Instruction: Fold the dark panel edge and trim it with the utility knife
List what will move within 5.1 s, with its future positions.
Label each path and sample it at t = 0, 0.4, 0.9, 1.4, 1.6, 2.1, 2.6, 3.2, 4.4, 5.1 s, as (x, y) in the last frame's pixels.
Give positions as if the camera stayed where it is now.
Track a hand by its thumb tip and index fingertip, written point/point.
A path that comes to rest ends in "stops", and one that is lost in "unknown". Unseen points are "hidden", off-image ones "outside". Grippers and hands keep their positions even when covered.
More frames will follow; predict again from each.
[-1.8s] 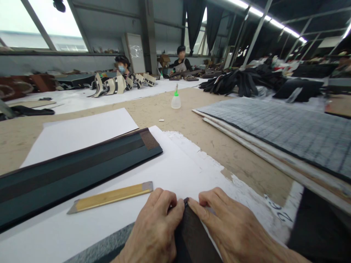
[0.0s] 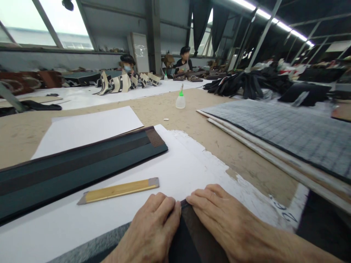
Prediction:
dark fabric panel with grey edge: (181, 243) (174, 246) (163, 251) (165, 240) outside outside (156, 253) (157, 253) outside outside
yellow flat utility knife: (119, 191) (119, 191) (119, 191) (119, 191) (119, 191) (120, 186) (196, 186) (179, 203) (155, 211) (141, 219)
left hand: (166, 221)/(184, 208) (161, 221)/(179, 207) (152, 236)/(167, 216) (152, 228)/(165, 218) (152, 220)/(161, 219) (158, 226)/(165, 214) (148, 236)/(165, 216) (147, 231)/(167, 216) (116, 247)/(138, 234) (87, 259)/(114, 239)
right hand: (211, 220)/(189, 215) (200, 220)/(177, 205) (188, 225)/(167, 207) (213, 191)/(192, 187) (162, 180)/(158, 184) (149, 186)/(140, 179) (208, 186)/(190, 175) (194, 198)/(175, 194) (174, 205)/(153, 203) (160, 211)/(139, 209)

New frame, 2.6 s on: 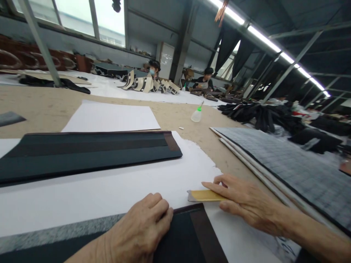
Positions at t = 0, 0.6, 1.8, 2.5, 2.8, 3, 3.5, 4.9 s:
dark fabric panel with grey edge: (165, 245) (168, 244) (144, 248) (115, 254) (102, 257) (96, 262) outside outside
yellow flat utility knife: (210, 196) (192, 206) (170, 207) (157, 210) (149, 212) (142, 213) (132, 214) (83, 224)
left hand: (158, 228)/(176, 215) (160, 223)/(179, 214) (136, 227)/(154, 222) (114, 229)/(136, 220) (92, 229)/(118, 224) (95, 233)/(119, 225) (52, 242)/(86, 232) outside/(18, 247)
right hand: (218, 199)/(202, 185) (203, 207)/(186, 198) (183, 208)/(166, 200) (171, 209)/(154, 202) (166, 207)/(148, 202) (159, 210)/(141, 205) (150, 211)/(134, 206) (114, 215)/(91, 212)

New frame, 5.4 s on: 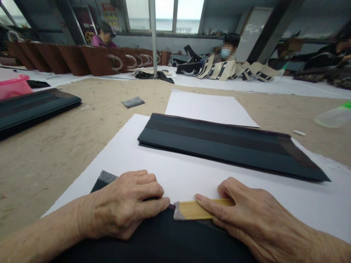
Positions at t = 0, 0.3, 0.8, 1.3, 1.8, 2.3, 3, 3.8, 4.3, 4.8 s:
dark fabric panel with grey edge: (154, 240) (141, 235) (130, 232) (118, 227) (109, 222) (102, 217) (113, 205) (115, 201) stops
yellow flat utility knife: (200, 210) (192, 206) (180, 201) (162, 194) (153, 191) (144, 187) (136, 181) (130, 176) (130, 175) hidden
left hand: (151, 205)/(170, 205) (134, 193)/(156, 197) (130, 192)/(148, 196) (119, 187)/(135, 191) (103, 181)/(121, 185) (97, 177)/(116, 177) (84, 218)/(108, 211) (91, 214)/(109, 208) (100, 215)/(103, 200) (91, 212)/(103, 197)
right hand: (221, 216)/(195, 198) (215, 209)/(189, 195) (203, 204)/(180, 190) (181, 196)/(162, 184) (172, 192)/(155, 181) (160, 190)/(146, 179) (151, 183)/(137, 173) (147, 174)/(128, 170) (145, 173)/(128, 171) unknown

